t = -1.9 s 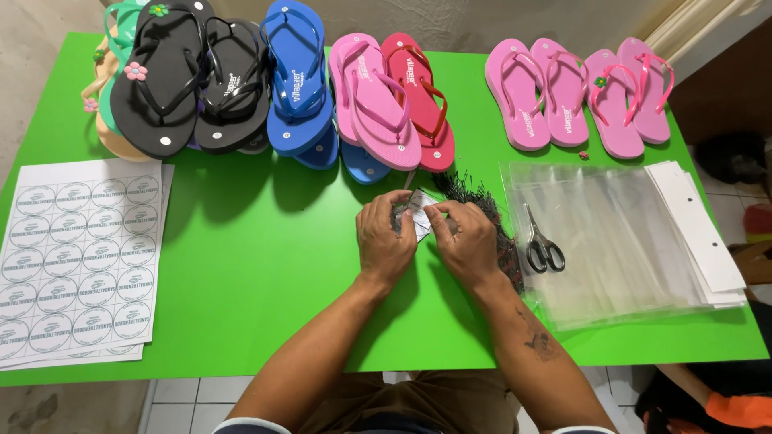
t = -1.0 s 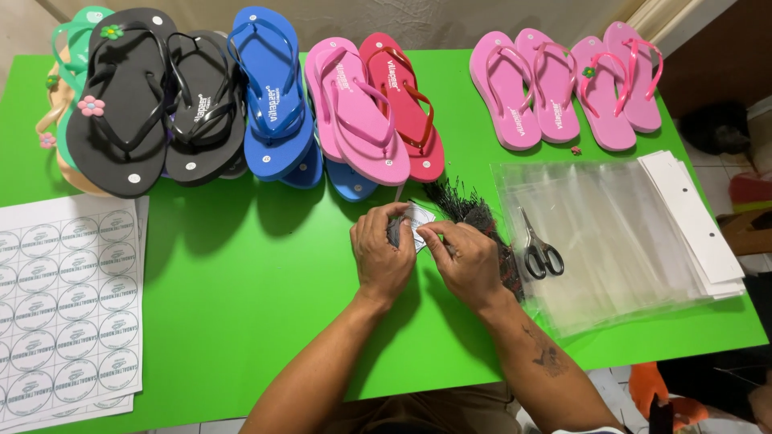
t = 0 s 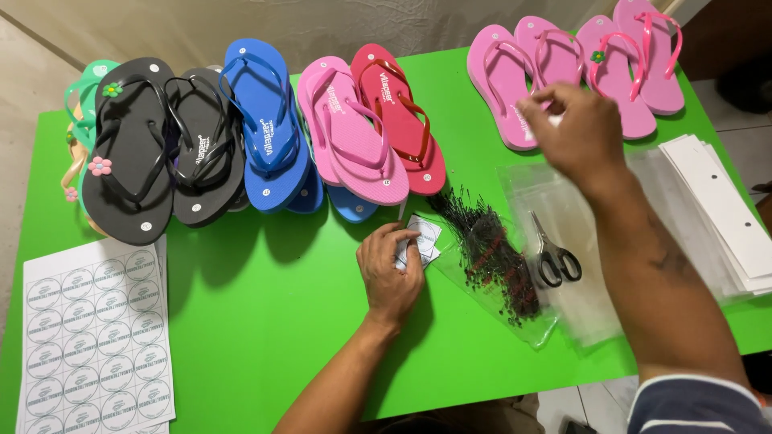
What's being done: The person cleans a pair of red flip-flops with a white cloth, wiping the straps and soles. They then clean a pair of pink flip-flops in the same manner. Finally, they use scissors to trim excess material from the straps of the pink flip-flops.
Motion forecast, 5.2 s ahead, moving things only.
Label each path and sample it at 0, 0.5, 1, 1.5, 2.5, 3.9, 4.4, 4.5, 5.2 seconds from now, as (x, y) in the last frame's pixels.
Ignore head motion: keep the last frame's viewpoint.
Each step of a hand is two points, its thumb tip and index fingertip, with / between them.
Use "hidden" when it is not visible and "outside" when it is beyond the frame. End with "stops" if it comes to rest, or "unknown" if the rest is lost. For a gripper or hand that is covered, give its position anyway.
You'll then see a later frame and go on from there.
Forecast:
pink flip-flop (left foot): (502, 84) (502, 84) (514, 126) (389, 340) (316, 311) (329, 273) (325, 276) (324, 275) (333, 263)
pink flip-flop (right foot): (551, 66) (550, 58) (584, 96) (423, 325) (367, 336) stops
crumpled white cloth: (555, 121) (576, 119) (603, 117) (439, 337) (451, 294) (442, 308) stops
left hand: (410, 245)/(415, 238) (438, 247)/(420, 221) (430, 254)/(416, 227) (336, 317)/(350, 306) (259, 300)/(270, 287) (277, 283)/(265, 279) (281, 293)/(261, 289) (286, 295)/(263, 289) (364, 324)/(341, 299)
right hand: (526, 108)/(535, 106) (534, 68)/(542, 76) (564, 94)/(575, 103) (410, 324)/(425, 330) (430, 293)/(441, 269) (374, 320)/(368, 294) (373, 318)/(363, 296) (375, 317)/(364, 296) (378, 305)/(371, 282)

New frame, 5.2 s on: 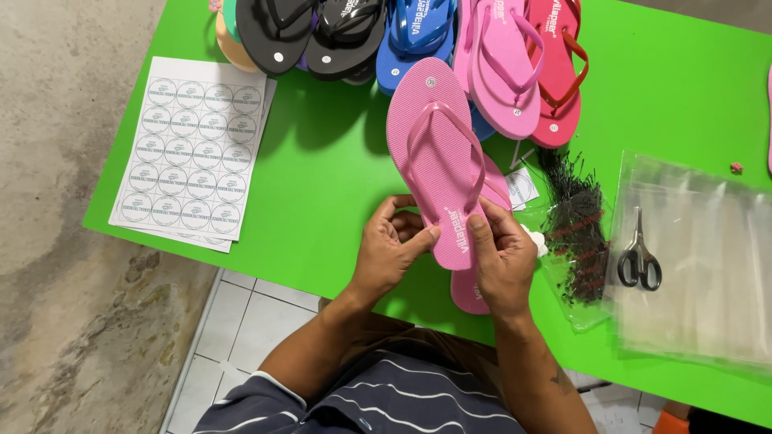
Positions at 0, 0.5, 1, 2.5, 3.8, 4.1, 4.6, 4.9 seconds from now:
pink flip-flop (left foot): (437, 163) (442, 159) (438, 167) (401, 172) (439, 193) (435, 184) (416, 230) (439, 246)
crumpled white cloth: (534, 242) (534, 242) (534, 242) (534, 242) (534, 242) (534, 242) (534, 242) (511, 247)
left hand: (442, 229)/(426, 200) (439, 232)/(427, 199) (434, 231)/(424, 200) (383, 209)/(435, 179) (414, 142)/(430, 146) (416, 130)/(418, 142) (429, 166)/(429, 177) (454, 186)/(448, 196)
right hand: (471, 214)/(470, 193) (474, 214)/(473, 195) (477, 219)/(474, 192) (426, 247)/(434, 246) (475, 220)/(470, 197) (524, 214)/(519, 195) (525, 259)/(527, 216) (523, 252)/(523, 245)

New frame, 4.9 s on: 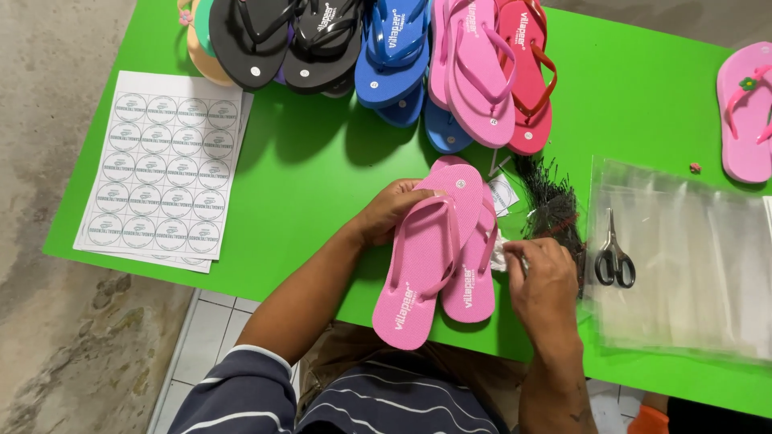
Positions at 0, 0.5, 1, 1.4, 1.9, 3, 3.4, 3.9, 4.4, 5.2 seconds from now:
pink flip-flop (left foot): (427, 254) (423, 238) (418, 224) (415, 211) (417, 219) (412, 206) (409, 200) (410, 202) (408, 200) (417, 206)
crumpled white cloth: (501, 253) (459, 193) (429, 182) (435, 202) (442, 190) (432, 209) (437, 221) (445, 206) (429, 197) (445, 180)
left hand: (440, 194)/(434, 205) (422, 175)/(418, 185) (419, 165)/(413, 177) (405, 148)/(402, 163) (409, 158)/(407, 168) (397, 147)/(398, 157) (395, 143)/(392, 158) (404, 144)/(400, 157) (401, 143)/(399, 154) (401, 147)/(410, 155)
right hand: (508, 256)/(508, 250) (491, 188)/(476, 173) (434, 178)/(438, 198) (441, 200)/(436, 228) (463, 186)/(451, 214) (457, 189)/(438, 223) (434, 218)/(444, 217) (442, 197)/(457, 192) (435, 197)/(436, 216) (464, 185)/(475, 152)

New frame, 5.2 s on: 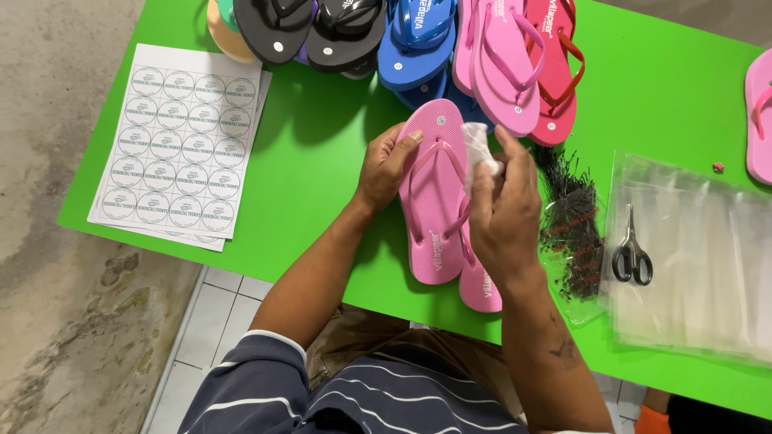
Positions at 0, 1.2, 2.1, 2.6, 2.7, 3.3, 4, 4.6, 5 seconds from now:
pink flip-flop (left foot): (433, 192) (435, 193) (426, 207) (426, 210) (426, 210) (432, 189) (433, 171) (429, 166) (428, 164)
crumpled white cloth: (478, 154) (405, 208) (456, 132) (456, 144) (460, 143) (470, 139) (457, 145) (419, 163) (419, 191)
left hand: (420, 130)/(429, 139) (422, 142)/(422, 158) (429, 143)/(440, 137) (430, 145)/(442, 141) (432, 146)/(443, 142) (433, 140)/(451, 135) (411, 113)/(453, 120) (408, 116)/(444, 127) (409, 110)/(447, 119)
right hand: (485, 170)/(498, 136) (410, 215)/(412, 212) (468, 143)/(462, 119) (466, 161)/(464, 142) (467, 150)/(471, 138) (478, 149)/(474, 139) (475, 148)/(469, 138) (431, 162)/(423, 161) (430, 200)/(420, 196)

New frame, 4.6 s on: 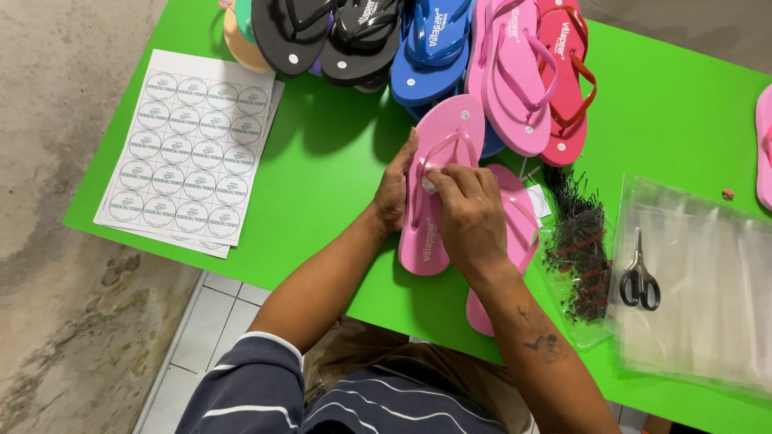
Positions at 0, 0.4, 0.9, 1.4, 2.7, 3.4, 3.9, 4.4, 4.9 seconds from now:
pink flip-flop (left foot): (439, 183) (438, 182) (441, 184) (446, 185) (443, 191) (441, 187) (438, 180) (438, 183) (427, 205)
crumpled white cloth: (429, 180) (428, 207) (433, 198) (424, 238) (473, 163) (421, 179) (403, 238) (407, 272) (475, 274)
left hand: (419, 133)/(455, 145) (422, 128)/(459, 138) (426, 129)/(463, 143) (427, 135)/(463, 143) (426, 134)/(451, 138) (423, 128)/(456, 136) (422, 127)/(459, 146) (427, 125)/(455, 136) (428, 146)/(428, 142)
right hand: (442, 180)/(433, 178) (439, 217)/(428, 212) (438, 205)/(436, 201) (419, 247)/(424, 236) (485, 174)/(487, 161) (425, 187)/(431, 179) (413, 250)/(411, 242) (415, 283)/(415, 275) (484, 278)/(466, 263)

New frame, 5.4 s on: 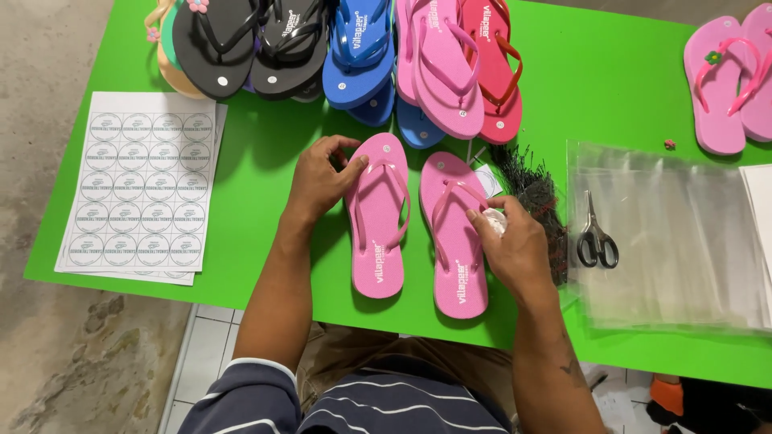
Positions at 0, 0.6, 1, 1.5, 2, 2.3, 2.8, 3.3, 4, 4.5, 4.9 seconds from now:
pink flip-flop (right foot): (455, 235) (434, 217) (419, 215) (422, 216) (419, 216) (420, 215) (419, 210) (423, 224) (423, 219) stops
crumpled white cloth: (493, 221) (484, 224) (472, 201) (464, 158) (444, 176) (451, 170) (449, 187) (447, 204) (462, 223) (495, 209) (454, 239)
left hand: (363, 159)/(358, 145) (419, 186)/(424, 158) (411, 176)/(410, 181) (413, 175)/(411, 182) (413, 178)/(413, 181) (412, 177)/(410, 180) (410, 170)/(408, 177) (422, 186)/(420, 190) (418, 182)/(417, 185) (417, 176)/(414, 179) (415, 178)/(413, 180)
right hand: (472, 214)/(486, 209) (461, 214)/(466, 218) (491, 184)/(476, 186) (468, 154)/(468, 144) (452, 173)/(448, 177) (459, 150)/(459, 150) (445, 179)/(453, 223) (440, 173)/(443, 204) (465, 204)/(453, 219) (508, 214)/(499, 186) (451, 243)/(453, 239)

